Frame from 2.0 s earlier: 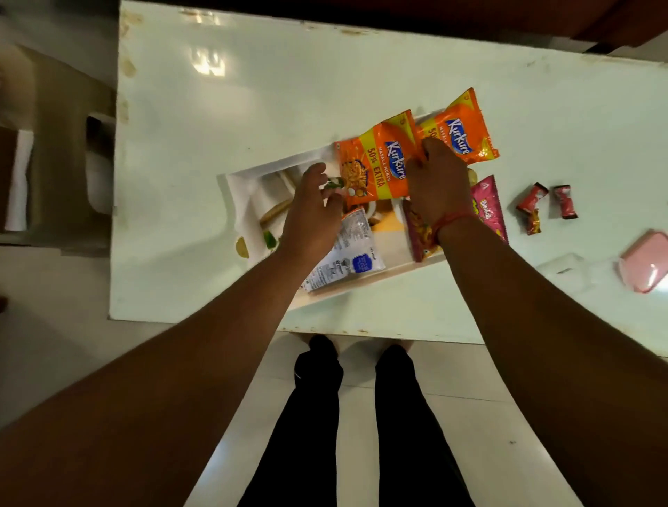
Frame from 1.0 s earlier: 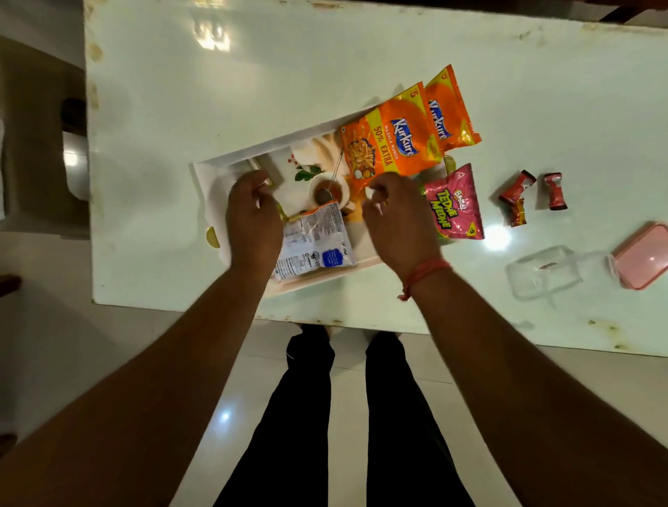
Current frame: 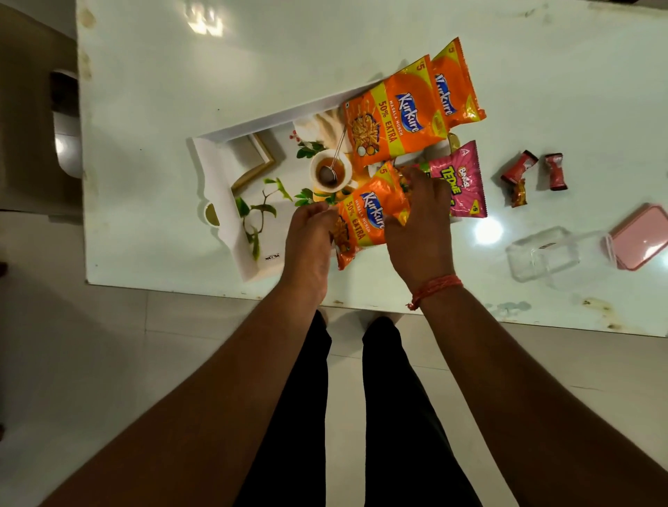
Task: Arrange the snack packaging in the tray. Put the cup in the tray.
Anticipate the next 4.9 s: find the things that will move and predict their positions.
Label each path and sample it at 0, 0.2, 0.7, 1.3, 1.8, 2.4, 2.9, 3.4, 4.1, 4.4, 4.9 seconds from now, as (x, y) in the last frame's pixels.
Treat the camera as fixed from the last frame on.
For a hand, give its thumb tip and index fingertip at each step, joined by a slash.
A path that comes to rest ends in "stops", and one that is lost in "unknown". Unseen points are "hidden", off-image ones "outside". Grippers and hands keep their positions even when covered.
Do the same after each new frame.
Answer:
orange Kurkure snack packet: (369, 213) (390, 202) (397, 192) (372, 199) (407, 196) stops
white mug with red flowers: hidden hidden hidden hidden outside outside outside outside outside outside (303, 111)
white mug with red flowers: outside outside outside outside outside outside outside outside (21, 34) (199, 124) (309, 205)
left hand: (334, 213)/(331, 207) (358, 194)/(360, 186) (379, 189)/(380, 179) (338, 186)/(323, 169) (229, 190)/(192, 145) (160, 188)/(120, 145) outside outside outside (118, 67)/outside (280, 161)/(318, 115)
right hand: (389, 217)/(402, 175) (408, 207)/(427, 164) (443, 192)/(448, 161) (376, 180)/(396, 143) (259, 193)/(285, 140) (207, 194)/(233, 139) outside outside outside (157, 138)/(177, 85) (281, 217)/(317, 171)

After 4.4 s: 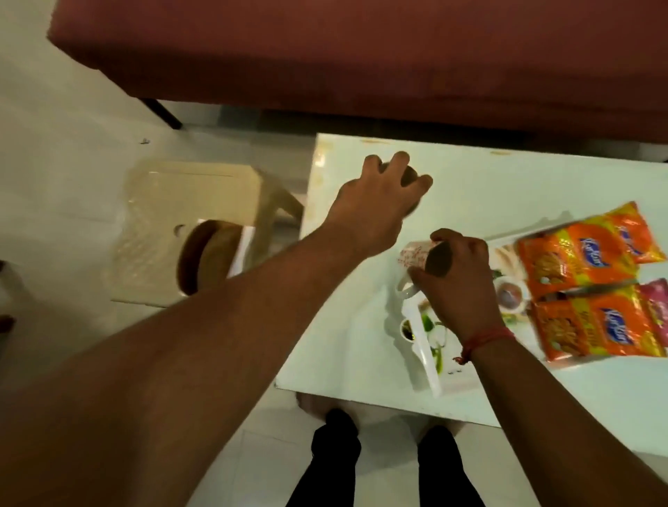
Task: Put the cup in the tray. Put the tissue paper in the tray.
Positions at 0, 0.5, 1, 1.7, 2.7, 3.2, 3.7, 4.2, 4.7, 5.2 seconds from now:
white mug with red flowers: (403, 180) (506, 250) (503, 259) (508, 259) (495, 265) stops
white mug with red flowers: (426, 259) (504, 325) (499, 334) (502, 325) (517, 331) stops
brown wooden napkin holder: (209, 256) (209, 256) (209, 256) (209, 256) (209, 256) (201, 258) (223, 258) (420, 304) (431, 304) (431, 305)
left hand: (390, 224)/(419, 179) (494, 290)/(531, 256) (490, 295)/(523, 261) (489, 294)/(527, 260) (367, 243)/(349, 214) (152, 217)/(174, 222) (174, 228)/(212, 242) (412, 296)/(437, 303) (437, 298)/(453, 302) (439, 297)/(443, 301)
right hand: (413, 273)/(431, 236) (497, 339)/(521, 298) (502, 346)/(521, 308) (497, 332)/(534, 306) (388, 313)/(407, 277) (188, 275)/(202, 250) (201, 284)/(217, 254) (412, 346)/(424, 305) (427, 332)/(439, 300) (430, 333)/(438, 308)

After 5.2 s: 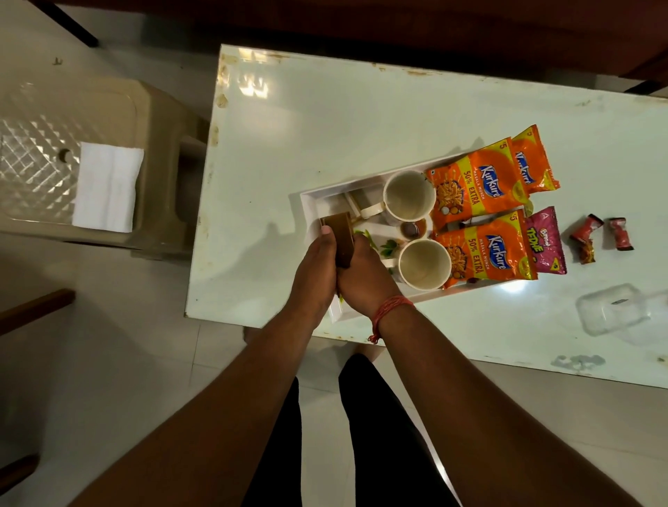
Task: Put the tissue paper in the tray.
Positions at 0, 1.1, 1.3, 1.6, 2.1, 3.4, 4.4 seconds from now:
brown wooden napkin holder: (339, 237) (336, 244) (340, 248) (345, 255) stops
white tissue paper: (107, 187) (107, 187) (107, 187) (107, 187) (132, 184) (315, 230) (349, 254)
left hand: (326, 223)/(343, 231) (290, 226)/(312, 230) (229, 221)/(244, 221) (107, 201)/(116, 198) (107, 185)/(97, 187) (331, 243)/(329, 242) (346, 223)/(334, 209)
right hand: (326, 261)/(341, 238) (327, 266)/(342, 235) (283, 252)/(296, 227) (160, 238)/(178, 220) (118, 184)/(145, 177) (336, 306)/(338, 262) (346, 298)/(362, 268)

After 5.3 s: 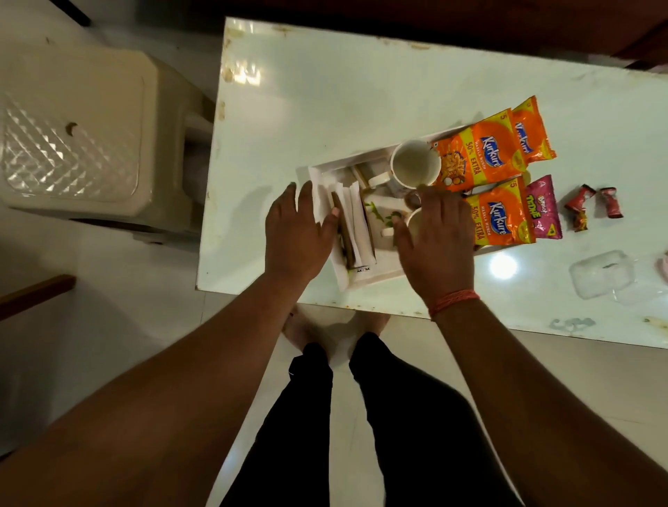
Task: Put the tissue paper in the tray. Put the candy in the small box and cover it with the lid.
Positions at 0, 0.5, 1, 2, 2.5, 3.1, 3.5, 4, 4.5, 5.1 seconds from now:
white printed serving tray: (417, 201) (417, 201) (417, 201) (424, 175) (432, 171) stops
red wrapped candy: (579, 198) (579, 198) (579, 198) (579, 198) (579, 198) (579, 198) (582, 197) (580, 195) (650, 264) (646, 291)
red wrapped candy: (611, 203) (611, 203) (611, 203) (611, 203) (611, 203) (611, 203) (615, 201) (616, 191) (654, 277) (649, 274)
left hand: (332, 212)/(305, 187) (318, 172)/(295, 179) (301, 187)/(317, 211) (318, 111)/(321, 147) (469, 133)/(455, 78) (662, 202)/(665, 146) (592, 203)/(592, 187) (587, 198)/(583, 183) (663, 265)/(661, 259) (571, 223)/(579, 212)
right hand: (405, 215)/(430, 188) (580, 136)/(565, 158) (578, 123)/(525, 170) (599, 133)/(535, 172) (508, 153)/(552, 102) (653, 212)/outside (630, 214)/(639, 197) (640, 198)/(636, 193) (667, 282)/outside outside

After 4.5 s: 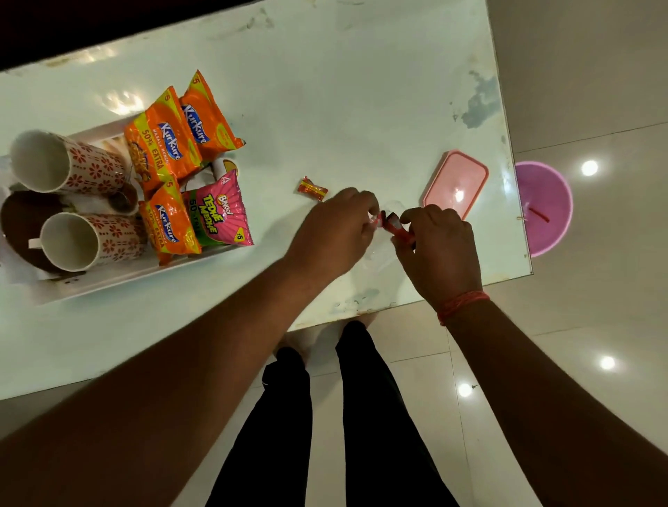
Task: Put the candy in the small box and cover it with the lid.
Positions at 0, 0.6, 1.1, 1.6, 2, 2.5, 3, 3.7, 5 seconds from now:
red wrapped candy: (374, 221) (377, 253) (377, 253) (377, 253) (377, 253) (377, 253) hidden hidden hidden
gold wrapped candy: (312, 189) (319, 198) (385, 231) (386, 238) (386, 238) (386, 238) hidden hidden hidden
pink plastic lid: (455, 184) (455, 184) (455, 184) (443, 172) (430, 166) (426, 130) (398, 230) (392, 234) (347, 199)
small clear plastic box: (382, 243) (382, 243) (382, 243) (382, 243) (382, 243) (382, 243) hidden hidden (355, 226)
left hand: (370, 223)/(373, 215) (298, 199)/(305, 182) (372, 242)/(370, 222) (356, 189)/(351, 173) (371, 184)/(367, 166) (390, 107)/(404, 139) (374, 220)/(382, 206) (371, 214)/(368, 212) (332, 202)/(321, 180)
right hand: (401, 234)/(407, 225) (395, 225)/(398, 204) (455, 206)/(468, 192) (431, 182)/(480, 158) (441, 174)/(463, 164) (432, 148)/(423, 132) (420, 243)/(436, 220) (422, 232)/(426, 218) (364, 218)/(370, 191)

